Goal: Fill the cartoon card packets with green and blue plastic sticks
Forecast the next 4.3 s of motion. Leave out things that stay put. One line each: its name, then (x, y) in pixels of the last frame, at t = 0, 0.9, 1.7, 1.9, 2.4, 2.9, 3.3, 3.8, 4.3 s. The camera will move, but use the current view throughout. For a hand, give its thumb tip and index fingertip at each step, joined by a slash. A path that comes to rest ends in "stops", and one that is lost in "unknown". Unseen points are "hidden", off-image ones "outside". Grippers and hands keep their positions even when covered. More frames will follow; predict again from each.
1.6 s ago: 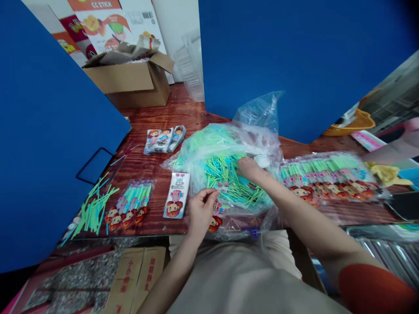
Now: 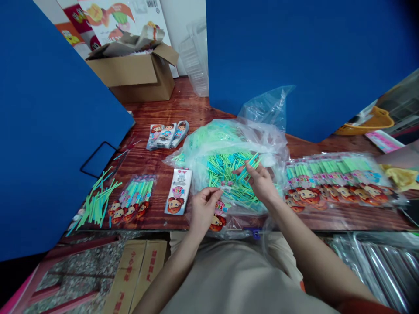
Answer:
bunch of green and blue sticks: (249, 167) (233, 167) (232, 178) (230, 189) (229, 193) (229, 195) (227, 189) stops
left hand: (222, 191)/(221, 193) (225, 186)/(225, 185) (229, 185)/(227, 184) (229, 185)/(227, 185) (228, 187)/(225, 187) (232, 191)/(228, 188) (236, 200)/(229, 201) (236, 202)/(226, 206) (236, 201)/(227, 205)
right hand: (246, 164)/(239, 168) (230, 171)/(222, 170) (237, 165)/(231, 163) (232, 171)/(223, 173) (232, 183)/(226, 182) (234, 186)/(232, 188) (233, 186)/(233, 185) (231, 190)/(231, 189) (232, 184)/(233, 183)

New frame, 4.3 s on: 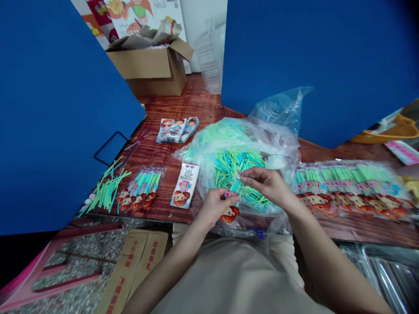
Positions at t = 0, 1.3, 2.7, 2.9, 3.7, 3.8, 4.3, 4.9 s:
clear cartoon card packet: (233, 198) (233, 196) (134, 198) (134, 196) (132, 191) stops
clear cartoon card packet: (185, 186) (185, 186) (185, 186) (183, 189) (197, 194) (203, 196) (222, 200) (222, 201)
left hand: (245, 198)/(235, 202) (243, 198)/(234, 201) (140, 188)/(136, 193) (140, 188)/(133, 190) (201, 180)/(200, 184) (208, 182)/(207, 186) (228, 180)/(227, 186) (227, 186)/(225, 187)
right hand: (242, 181)/(242, 180) (241, 181)/(238, 178) (185, 189)/(186, 176) (187, 189)/(190, 176) (214, 172)/(214, 161) (217, 171)/(214, 172) (231, 175)/(234, 182) (258, 167)/(258, 171)

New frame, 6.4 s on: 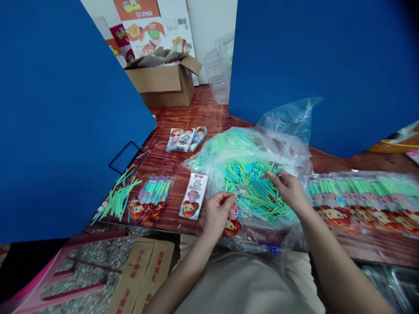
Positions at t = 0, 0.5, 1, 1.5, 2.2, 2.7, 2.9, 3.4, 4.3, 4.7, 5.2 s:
clear cartoon card packet: (234, 214) (239, 214) (240, 215) (242, 212) (242, 208) (239, 208) (241, 208) (245, 209) (243, 211) (243, 209) (242, 204)
bunch of green and blue sticks: (270, 177) (271, 172) (259, 177) (252, 185) (246, 192) (245, 197) (245, 197) (249, 196) (249, 199) (248, 197) (245, 192)
left hand: (236, 196)/(234, 198) (242, 197)/(240, 199) (245, 196)/(242, 199) (246, 195)/(241, 194) (244, 191)/(239, 191) (245, 192)/(240, 193) (245, 191)/(240, 192) (250, 196)/(244, 193) (253, 204)/(243, 201) stops
right hand: (265, 174)/(266, 181) (276, 163)/(271, 166) (259, 172)/(248, 176) (254, 174)/(243, 182) (253, 179)/(242, 179) (248, 187)/(245, 190) (250, 183)/(248, 189) (249, 183)/(260, 193) (249, 188)/(262, 197) (250, 188)/(257, 197) (247, 189)/(247, 175)

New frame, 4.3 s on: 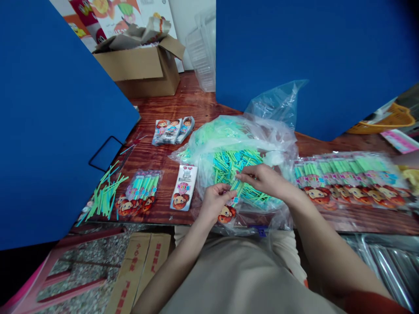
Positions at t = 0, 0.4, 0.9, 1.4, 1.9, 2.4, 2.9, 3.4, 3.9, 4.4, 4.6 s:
clear cartoon card packet: (231, 200) (231, 198) (230, 193) (228, 192) (227, 190) (226, 190) (226, 190) (227, 191) (227, 191) (211, 188) (214, 192)
bunch of green and blue sticks: (236, 188) (236, 185) (232, 181) (229, 179) (227, 178) (227, 179) (227, 179) (228, 179) (230, 181) (213, 179) (219, 183)
left hand: (240, 192)/(232, 190) (240, 190)/(232, 189) (240, 190)/(231, 191) (238, 190)/(230, 190) (235, 189)/(228, 191) (234, 189)/(229, 189) (235, 189)/(228, 190) (237, 189)/(228, 188) (229, 183)/(227, 187) (209, 176)/(206, 179) (217, 181)/(213, 182)
right hand: (236, 176)/(249, 184) (236, 176)/(245, 185) (234, 178)/(234, 163) (231, 185)/(229, 163) (231, 181)/(234, 161) (234, 179)/(235, 160) (232, 178)/(233, 161) (231, 178)/(233, 161) (232, 177)/(234, 162) (243, 168)/(240, 167) (240, 169)/(239, 172)

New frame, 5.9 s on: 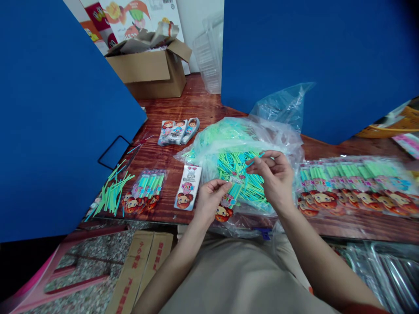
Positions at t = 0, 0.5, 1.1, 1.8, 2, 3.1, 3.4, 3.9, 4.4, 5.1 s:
clear cartoon card packet: (229, 198) (230, 197) (231, 200) (230, 204) (230, 205) (151, 197) (138, 196) stops
clear cartoon card packet: (188, 188) (188, 188) (188, 188) (188, 188) (188, 188) (188, 188) (188, 188) (188, 188) (216, 208) (227, 206)
single plastic stick: (251, 163) (249, 167) (242, 177) hidden hidden hidden hidden hidden hidden hidden
right hand: (257, 159)/(263, 158) (252, 168)/(260, 165) (246, 173)/(254, 165) (241, 188)/(238, 188) (240, 189)/(238, 190) (200, 182)/(199, 182) (191, 177)/(195, 171) (194, 167)/(195, 169) (221, 183)/(228, 192) (256, 172)/(259, 174)

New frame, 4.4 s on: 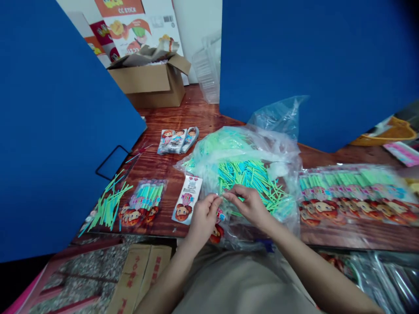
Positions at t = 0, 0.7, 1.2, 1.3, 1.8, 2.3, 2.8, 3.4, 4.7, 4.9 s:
clear cartoon card packet: (219, 220) (230, 218) (229, 215) (229, 214) (231, 213) (231, 213) (231, 213) (236, 213) stops
bunch of green and blue sticks: hidden hidden hidden (259, 180) (269, 171) (256, 176) (272, 170) (272, 170) (243, 200) (243, 201)
left hand: (221, 199)/(221, 207) (234, 200)/(229, 202) (231, 197)/(228, 200) (231, 196)/(229, 200) (234, 195)/(231, 199) (232, 196)/(230, 199) (233, 195)/(231, 198) (240, 196)/(237, 199) (241, 194)/(237, 195) (241, 195)/(237, 195)
right hand: (224, 195)/(231, 204) (257, 181)/(260, 183) (255, 182)/(260, 185) (255, 182)/(264, 186) (265, 175)/(275, 182) (250, 181)/(253, 180) (262, 172)/(267, 178) (271, 167)/(270, 168) (249, 190)/(240, 187) (248, 192)/(242, 190)

